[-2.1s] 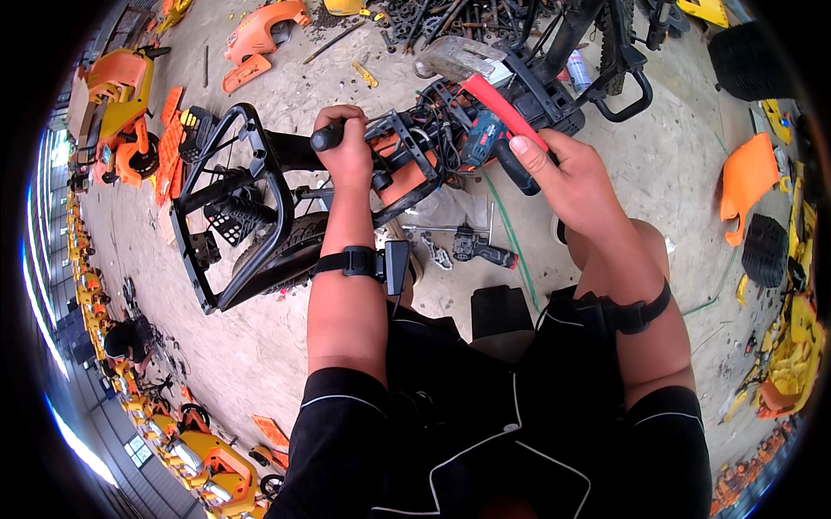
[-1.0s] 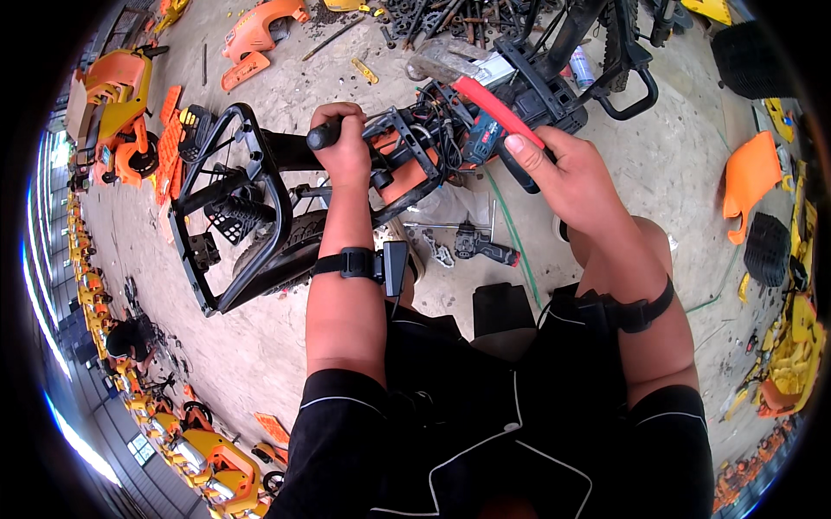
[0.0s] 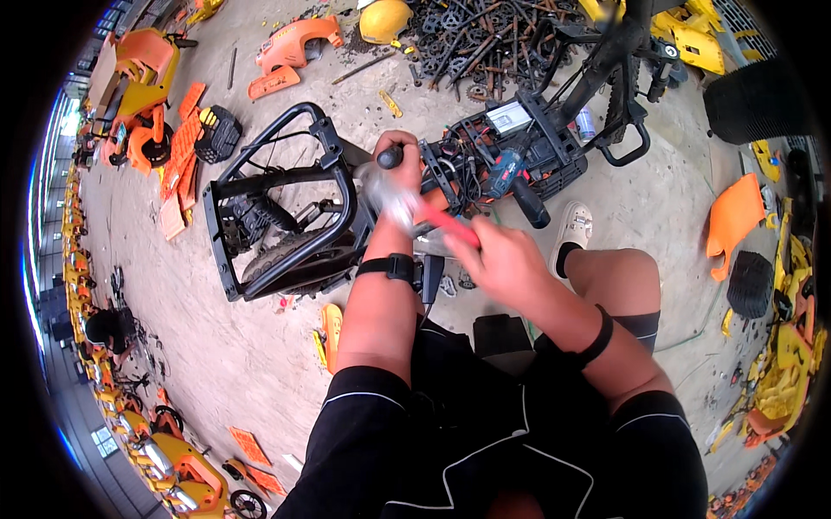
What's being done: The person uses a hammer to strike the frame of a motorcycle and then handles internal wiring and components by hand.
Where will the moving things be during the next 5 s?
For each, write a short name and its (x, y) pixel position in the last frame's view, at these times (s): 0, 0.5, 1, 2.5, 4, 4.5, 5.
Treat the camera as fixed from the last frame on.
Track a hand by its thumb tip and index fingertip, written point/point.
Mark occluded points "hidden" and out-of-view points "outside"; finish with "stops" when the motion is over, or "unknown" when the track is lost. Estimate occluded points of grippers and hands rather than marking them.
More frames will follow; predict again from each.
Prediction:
red-handled claw hammer: (444, 222) (408, 295) (523, 152) (515, 146) (537, 131) (544, 123) (533, 103)
long black-handled screwdriver: (392, 157) (391, 160) (385, 158) (383, 155) (402, 152) (382, 142) (394, 94)
left hand: (411, 142)/(412, 145) (413, 146)/(412, 147) (407, 147)/(406, 142) (406, 145)/(405, 142) (418, 143)/(420, 141) (405, 134)/(405, 130) (412, 95)/(417, 96)
right hand: (447, 262)/(479, 250) (436, 297)/(473, 277) (528, 192)/(537, 207) (526, 178)/(536, 199) (530, 166)/(535, 174) (544, 138)/(536, 165) (543, 130)/(543, 149)

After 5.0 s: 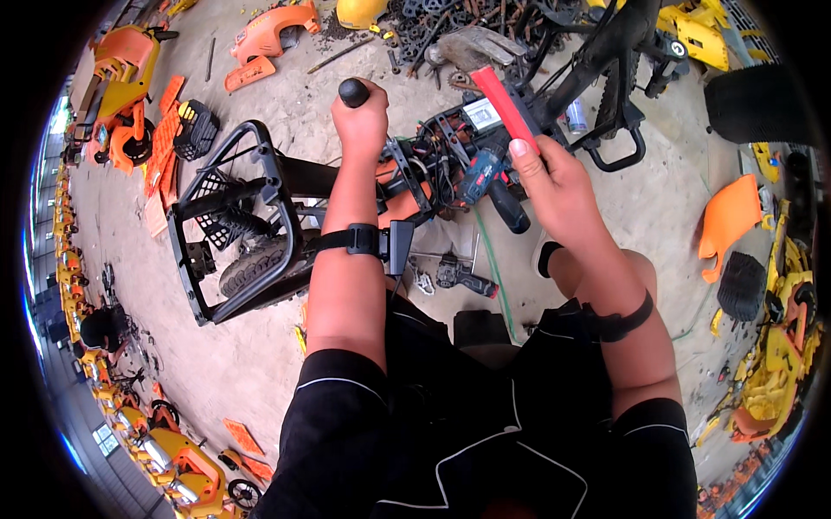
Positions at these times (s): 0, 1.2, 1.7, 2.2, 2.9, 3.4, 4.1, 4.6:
red-handled claw hammer: (506, 110) hidden (404, 52) outside (412, 27) outside (527, 136) hidden
long black-handled screwdriver: (355, 95) (368, 79) (382, 76) (373, 87) (382, 82) (374, 92) (334, 104) (341, 95)
left hand: (375, 95)/(380, 96) (374, 82)/(375, 80) (385, 77)/(384, 75) (374, 88)/(373, 84) (388, 81)/(383, 77) (380, 90)/(377, 88) (358, 97)/(362, 95) (366, 91)/(374, 89)
right hand: (515, 146)/(517, 163) outside/(405, 10) (406, 95)/(445, 97) outside (405, 78)/(454, 69) (424, 33)/(468, 41) (534, 161)/(546, 152) (380, 73)/(393, 68)

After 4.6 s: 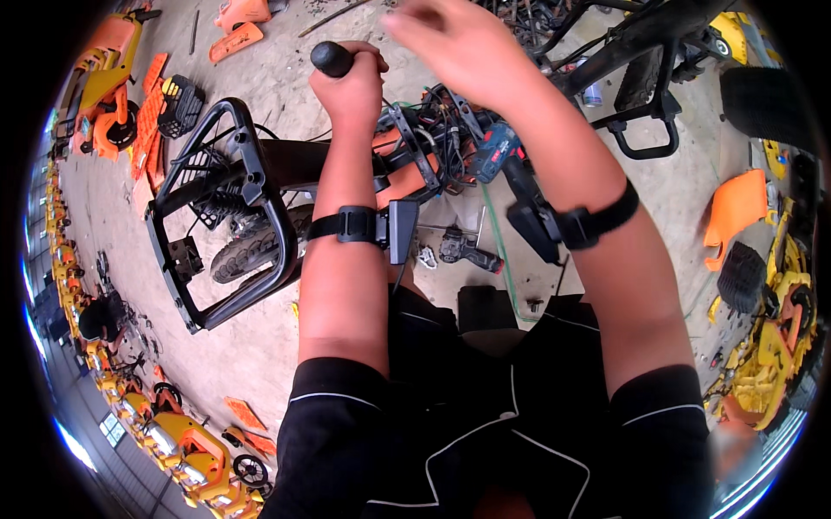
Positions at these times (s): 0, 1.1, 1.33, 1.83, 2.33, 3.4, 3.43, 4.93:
long black-handled screwdriver: (335, 61) (365, 82) (372, 87) (333, 91) (333, 84) (297, 57) (300, 57) (289, 72)
left hand: (365, 56)/(375, 53) (357, 52)/(352, 39) (392, 117)/(377, 107) (364, 231)/(371, 207) (363, 257)/(387, 226) (316, 58)/(331, 20) (313, 61)/(330, 27) (295, 70)/(287, 72)
right hand: (386, 35)/(401, 29) (329, 9)/outside (320, 14)/(311, 12) (293, 53)/(281, 63) (306, 58)/(296, 69) (293, 81)/(297, 73) (304, 89)/(309, 83) (307, 94)/(297, 100)

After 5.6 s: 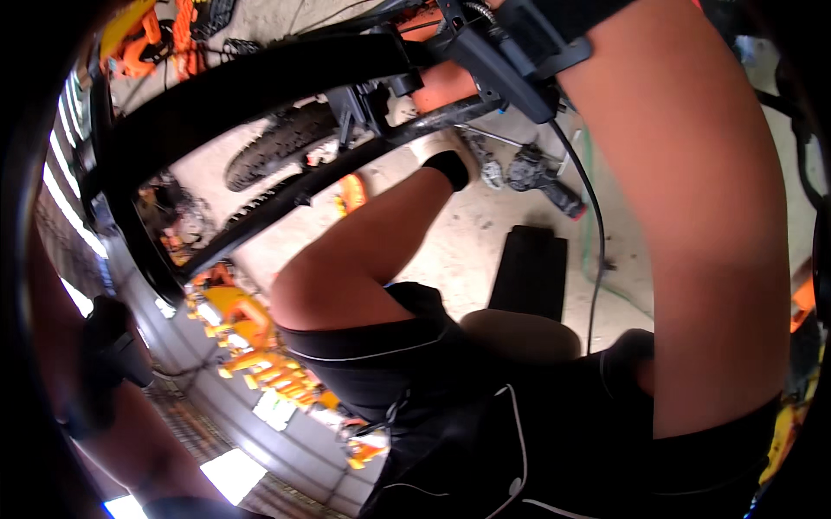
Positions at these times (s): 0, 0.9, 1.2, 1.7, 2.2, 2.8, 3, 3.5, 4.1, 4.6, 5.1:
black stripped motorcycle frame: (390, 71) (390, 71) (372, 56) (427, 42) (429, 44) (437, 44) (444, 50) (430, 41) (410, 35) (412, 38) (430, 41)

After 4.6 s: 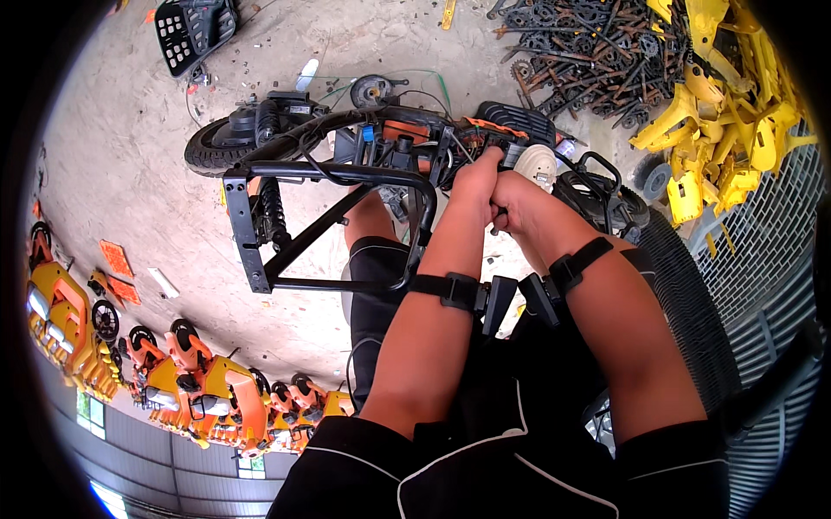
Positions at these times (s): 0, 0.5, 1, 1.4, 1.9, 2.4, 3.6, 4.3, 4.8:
long black-handled screwdriver: (473, 163) (476, 161) (478, 159) (482, 165) (488, 172) (495, 181) (477, 158) (471, 167) (490, 187)
black stripped motorcycle frame: (415, 149) (415, 149) (409, 148) (397, 164) (401, 173) (395, 172) (414, 155) stops
left hand: (500, 153)/(501, 171) (493, 165)/(497, 167) (499, 167)/(499, 158) (497, 160)/(499, 146) (485, 180)/(498, 174) (465, 193)/(481, 186) (514, 194)/(504, 171) (481, 181)/(468, 170) (477, 173)/(487, 181)
right hand: (478, 184)/(482, 193) (492, 185)/(492, 197) (501, 184)/(506, 182) (501, 172)/(512, 167) (494, 196)/(493, 185) (479, 173)/(483, 178) (479, 159)/(475, 168) (472, 175)/(469, 184) (480, 177)/(484, 192)

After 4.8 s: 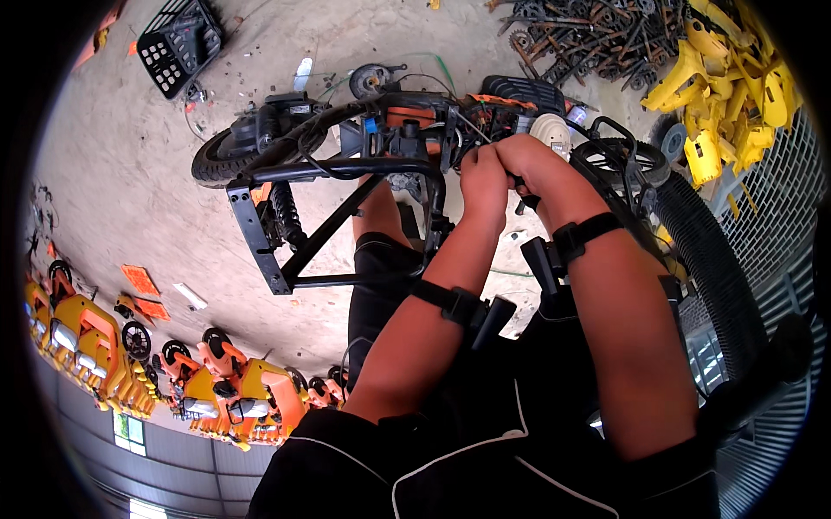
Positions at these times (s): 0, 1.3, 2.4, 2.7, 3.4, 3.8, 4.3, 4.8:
long black-handled screwdriver: (500, 162) hidden hidden hidden (476, 157) (483, 155) (505, 165) (522, 170)
black stripped motorcycle frame: (418, 140) (420, 122) (432, 116) (429, 115) (423, 126) (413, 135) (400, 148) (406, 145)
left hand: (485, 149)/(496, 156) (476, 146)/(461, 133) (480, 162)/(466, 159) (475, 156)/(464, 161) (513, 151)/(519, 147) (527, 184)/(515, 178) (442, 278)/(447, 254) (359, 250)/(352, 241)
right hand: (489, 152)/(495, 168) (463, 135)/(464, 143) (450, 133)/(447, 139) (441, 137)/(437, 144) (489, 162)/(483, 160) (482, 172)/(491, 177) (493, 157)/(492, 161) (519, 146)/(514, 149)

